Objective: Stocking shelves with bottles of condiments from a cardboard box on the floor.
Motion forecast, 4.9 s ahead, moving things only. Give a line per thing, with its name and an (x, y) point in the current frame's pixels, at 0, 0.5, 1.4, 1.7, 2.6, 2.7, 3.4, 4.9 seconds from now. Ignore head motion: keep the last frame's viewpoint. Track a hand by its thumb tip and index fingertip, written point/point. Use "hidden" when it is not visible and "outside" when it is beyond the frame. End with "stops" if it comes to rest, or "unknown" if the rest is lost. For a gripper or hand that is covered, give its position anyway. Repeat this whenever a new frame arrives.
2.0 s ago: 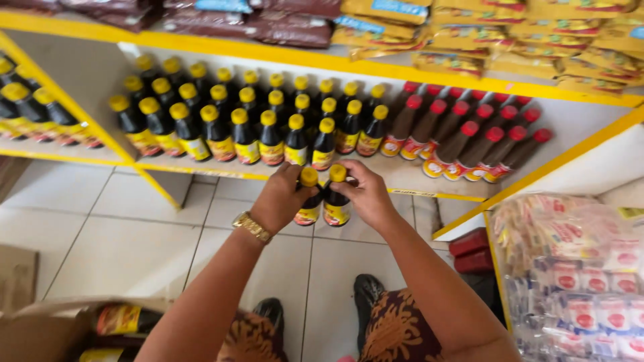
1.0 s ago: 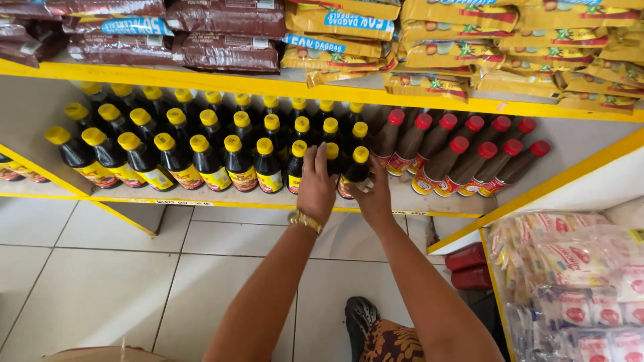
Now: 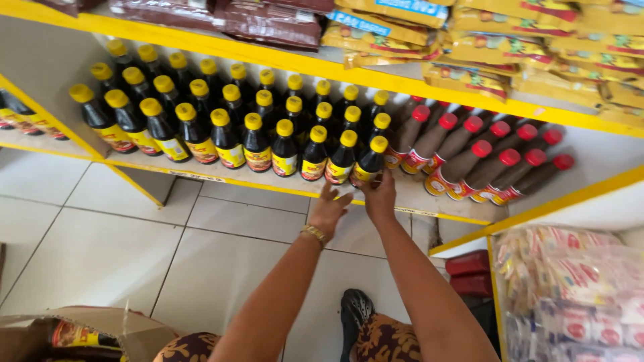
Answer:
red-capped brown sauce bottle: (406, 136) (406, 136) (406, 153) (423, 168) (430, 171) stops
red-capped brown sauce bottle: hidden hidden hidden (433, 139) (428, 144) (428, 144) hidden (415, 153)
left hand: (351, 197)/(330, 180) (293, 267)/(292, 244) (345, 248)/(346, 226) (344, 269)/(346, 245) (312, 288)/(319, 258) (311, 288)/(319, 257) (304, 288)/(312, 257) (302, 284)/(309, 252)
right hand: (357, 181)/(379, 163) (387, 174)/(395, 164) (414, 144)/(426, 126) (431, 151)/(443, 134) (442, 161)/(454, 135) (442, 162)/(453, 140) (409, 106)/(416, 95) (407, 101)/(415, 93)

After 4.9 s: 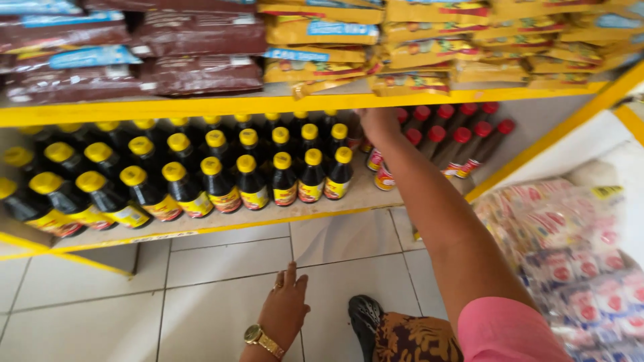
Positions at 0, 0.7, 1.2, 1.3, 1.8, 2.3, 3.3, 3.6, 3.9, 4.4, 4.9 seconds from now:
red-capped brown sauce bottle: (377, 151) hidden hidden hidden hidden hidden (387, 131) stops
yellow-capped dark sauce bottle: hidden hidden hidden hidden outside outside outside (356, 269) (386, 220) (384, 179) (377, 166)
yellow-capped dark sauce bottle: hidden hidden outside outside outside outside (323, 354) (392, 239) (401, 172) (376, 142) (378, 131)
left hand: (307, 311)/(304, 276) (283, 285)/(281, 273) outside outside outside outside outside/(251, 337) (369, 270)/(350, 252) (398, 228)/(385, 209) (391, 189)/(384, 162) (385, 173)/(370, 145)
right hand: (357, 105)/(361, 96) (324, 212)/(318, 191) outside outside outside outside (338, 332)/(314, 333) (403, 233)/(388, 227) (411, 160)/(401, 155) (377, 130)/(373, 126) (391, 144)/(390, 136)

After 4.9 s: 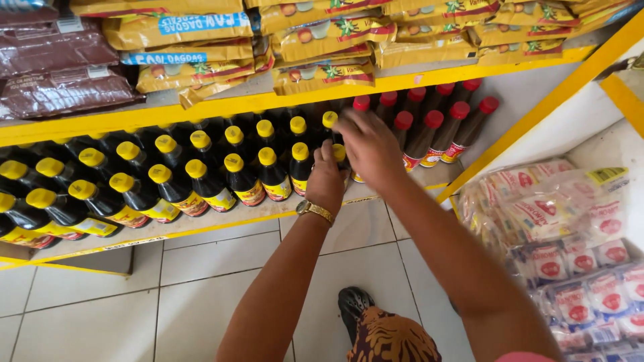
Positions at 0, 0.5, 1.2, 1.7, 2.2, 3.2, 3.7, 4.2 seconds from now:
left hand: (349, 172)/(330, 143) (342, 168)/(345, 142) (338, 128)/(339, 112) (347, 147)/(331, 134) (336, 150)/(336, 127) outside outside outside
right hand: (343, 144)/(340, 135) (332, 193)/(350, 172) (329, 187)/(345, 170) (327, 184)/(347, 169) (354, 180)/(373, 167) unknown

